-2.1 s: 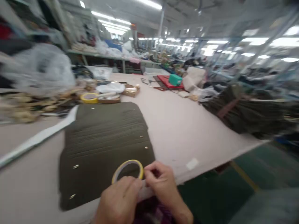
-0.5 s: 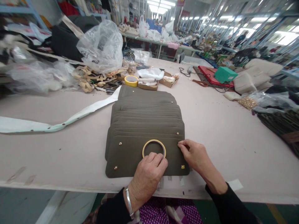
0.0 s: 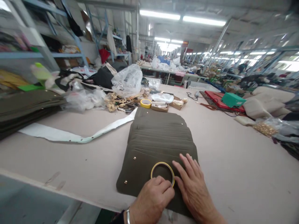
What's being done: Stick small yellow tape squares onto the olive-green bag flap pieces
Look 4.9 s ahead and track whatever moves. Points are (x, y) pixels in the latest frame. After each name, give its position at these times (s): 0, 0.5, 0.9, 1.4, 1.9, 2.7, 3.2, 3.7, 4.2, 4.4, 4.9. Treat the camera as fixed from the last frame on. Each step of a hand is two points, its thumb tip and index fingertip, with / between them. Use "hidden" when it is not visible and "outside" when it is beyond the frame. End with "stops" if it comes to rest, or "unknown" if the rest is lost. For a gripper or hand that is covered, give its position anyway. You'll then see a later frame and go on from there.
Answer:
thin yellow tape roll: (163, 176) (160, 151) (155, 169) (153, 171) (152, 177) (164, 158) (163, 163) (163, 163) (163, 163) (163, 162) (171, 165)
olive-green bag flap: (156, 179) (156, 157) (154, 175) (151, 181) (151, 181) (153, 182) (149, 192) (150, 198) stops
olive-green bag flap: hidden hidden (161, 149) (161, 149) (161, 149) (169, 147) (153, 157) stops
small yellow tape square: hidden hidden hidden hidden hidden (200, 169) (190, 174) (188, 173) (188, 178) (189, 180) (190, 185)
left hand: (171, 196)/(170, 195) (165, 164)/(166, 166) (161, 185)/(163, 188) (160, 182)/(164, 163) (162, 193)/(167, 186) (175, 169)/(175, 170) (173, 175)/(175, 176) (172, 175)/(175, 176) (173, 176)/(174, 176) (174, 174)/(174, 175) (179, 177)/(183, 173)
right hand: (180, 174)/(176, 161) (173, 153)/(169, 144) (170, 170)/(165, 159) (173, 180)/(168, 173) (171, 193)/(165, 194) (200, 170)/(197, 172) (192, 173)/(191, 179) (190, 173)/(188, 174) (192, 179)/(188, 180) (189, 172)/(188, 177) (194, 178)/(190, 179)

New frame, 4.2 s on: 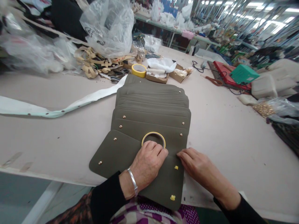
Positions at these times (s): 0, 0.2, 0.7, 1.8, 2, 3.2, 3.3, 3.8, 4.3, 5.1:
thin yellow tape roll: (154, 143) (154, 142) (163, 149) (167, 149) (162, 145) (160, 145) (161, 145) (166, 151) (163, 151) (161, 142)
small yellow tape square: (180, 158) (180, 161) (181, 167) (181, 167) (181, 167) (181, 167) (181, 167) hidden hidden hidden
small yellow tape square: hidden hidden hidden (184, 151) (182, 145) (178, 142) (178, 143) (179, 148) (180, 154) (180, 154)
left hand: (164, 156)/(165, 156) (165, 154)/(165, 155) (171, 161)/(176, 157) (177, 163)/(177, 166) (172, 159)/(171, 160) (172, 162)/(170, 159) (173, 161)/(170, 159) (176, 163)/(181, 146) (176, 162)/(175, 165) (171, 155)/(170, 158)
right hand: (183, 159)/(179, 159) (181, 152)/(179, 156) (186, 160)/(181, 160) (185, 151)/(183, 153) (185, 146)/(182, 147) (181, 144)/(178, 145) (182, 148)/(178, 149) (184, 162)/(179, 156) (182, 165)/(178, 166) (184, 142)/(181, 142)

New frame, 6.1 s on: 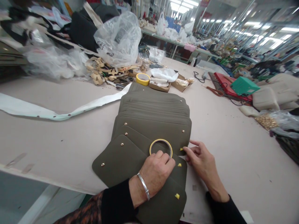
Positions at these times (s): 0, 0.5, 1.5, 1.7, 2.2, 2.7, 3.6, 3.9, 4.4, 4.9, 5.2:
thin yellow tape roll: (161, 151) (161, 150) (169, 155) (166, 157) (163, 155) (163, 146) (163, 146) (163, 144) (164, 153) (159, 156) (160, 152)
left hand: (170, 165)/(169, 167) (170, 170)/(170, 167) (177, 167)/(185, 156) (175, 168)/(182, 152) (176, 168)/(175, 170) (172, 160)/(171, 161) (173, 160)/(171, 161) (173, 157)/(175, 158) (177, 166)/(180, 149) (171, 168)/(172, 171) (171, 166)/(171, 168)
right hand: (186, 149)/(188, 143) (182, 149)/(179, 149) (190, 167)/(185, 160) (185, 170)/(181, 164) (184, 169)/(180, 170) (188, 148)/(185, 150) (184, 147)/(180, 147) (184, 154)/(181, 158) (182, 166)/(176, 163) (180, 170)/(176, 171) (184, 152)/(182, 155)

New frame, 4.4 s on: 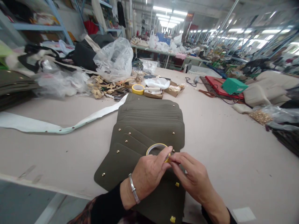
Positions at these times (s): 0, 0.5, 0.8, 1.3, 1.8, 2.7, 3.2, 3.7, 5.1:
thin yellow tape roll: (158, 154) (154, 157) (155, 154) (152, 151) (151, 151) (154, 153) (154, 151) (157, 147) (157, 149)
small yellow tape square: hidden hidden (178, 153) (172, 150) (171, 151) hidden hidden (174, 158) hidden
small yellow tape square: hidden hidden hidden hidden hidden hidden hidden (173, 139) (169, 158)
left hand: (170, 165)/(171, 148) (165, 167)/(167, 170) (166, 166)/(167, 168) (162, 165)/(161, 166) (161, 164)/(161, 166) (164, 163)/(165, 146) (164, 160)/(166, 163) (166, 159)/(165, 161) (165, 157)/(172, 151)
right hand: (175, 164)/(169, 161) (173, 168)/(170, 170) (178, 152)/(178, 155) (174, 151)/(172, 153) (176, 154)/(172, 154) (172, 162)/(167, 158) (172, 160)/(169, 162) (177, 142)/(175, 143) (177, 154)/(173, 151)

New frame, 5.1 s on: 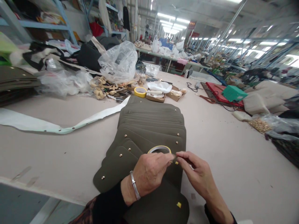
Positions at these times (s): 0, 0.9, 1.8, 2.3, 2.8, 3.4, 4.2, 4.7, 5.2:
thin yellow tape roll: (159, 154) (158, 159) (154, 146) (154, 146) (155, 146) (160, 154) (159, 151) (158, 151) (156, 151)
left hand: (168, 163)/(174, 157) (172, 176)/(171, 182) (163, 156)/(164, 158) (163, 156)/(164, 158) (163, 155)/(165, 157) (170, 164)/(175, 149) (170, 163)/(169, 166) (166, 163)/(166, 166) (165, 160)/(165, 163)
right hand: (179, 160)/(175, 157) (177, 172)/(176, 176) (179, 162)/(179, 167) (179, 161)/(176, 157) (177, 162)/(175, 165) (179, 167)/(172, 162) (181, 154)/(179, 155) (177, 151)/(175, 152) (178, 153)/(175, 152)

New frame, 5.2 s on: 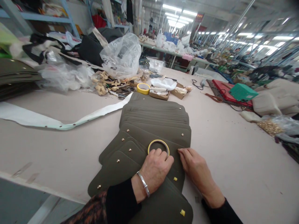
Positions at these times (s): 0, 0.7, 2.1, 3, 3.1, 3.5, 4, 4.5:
thin yellow tape roll: (158, 151) (165, 156) (162, 150) (163, 151) (163, 153) (167, 157) (171, 155) (166, 152)
left hand: (168, 161)/(168, 164) (176, 167)/(183, 152) (171, 164)/(170, 167) (173, 163)/(177, 159) (175, 165)/(181, 154) (178, 171)/(182, 160) (181, 167)/(180, 171) (175, 166)/(173, 168)
right hand: (181, 154)/(178, 152) (185, 169)/(179, 164) (183, 153)/(181, 153) (184, 163)/(182, 168) (186, 163)/(181, 165) (184, 171)/(178, 171) (188, 157)/(187, 161) (185, 149)/(182, 150)

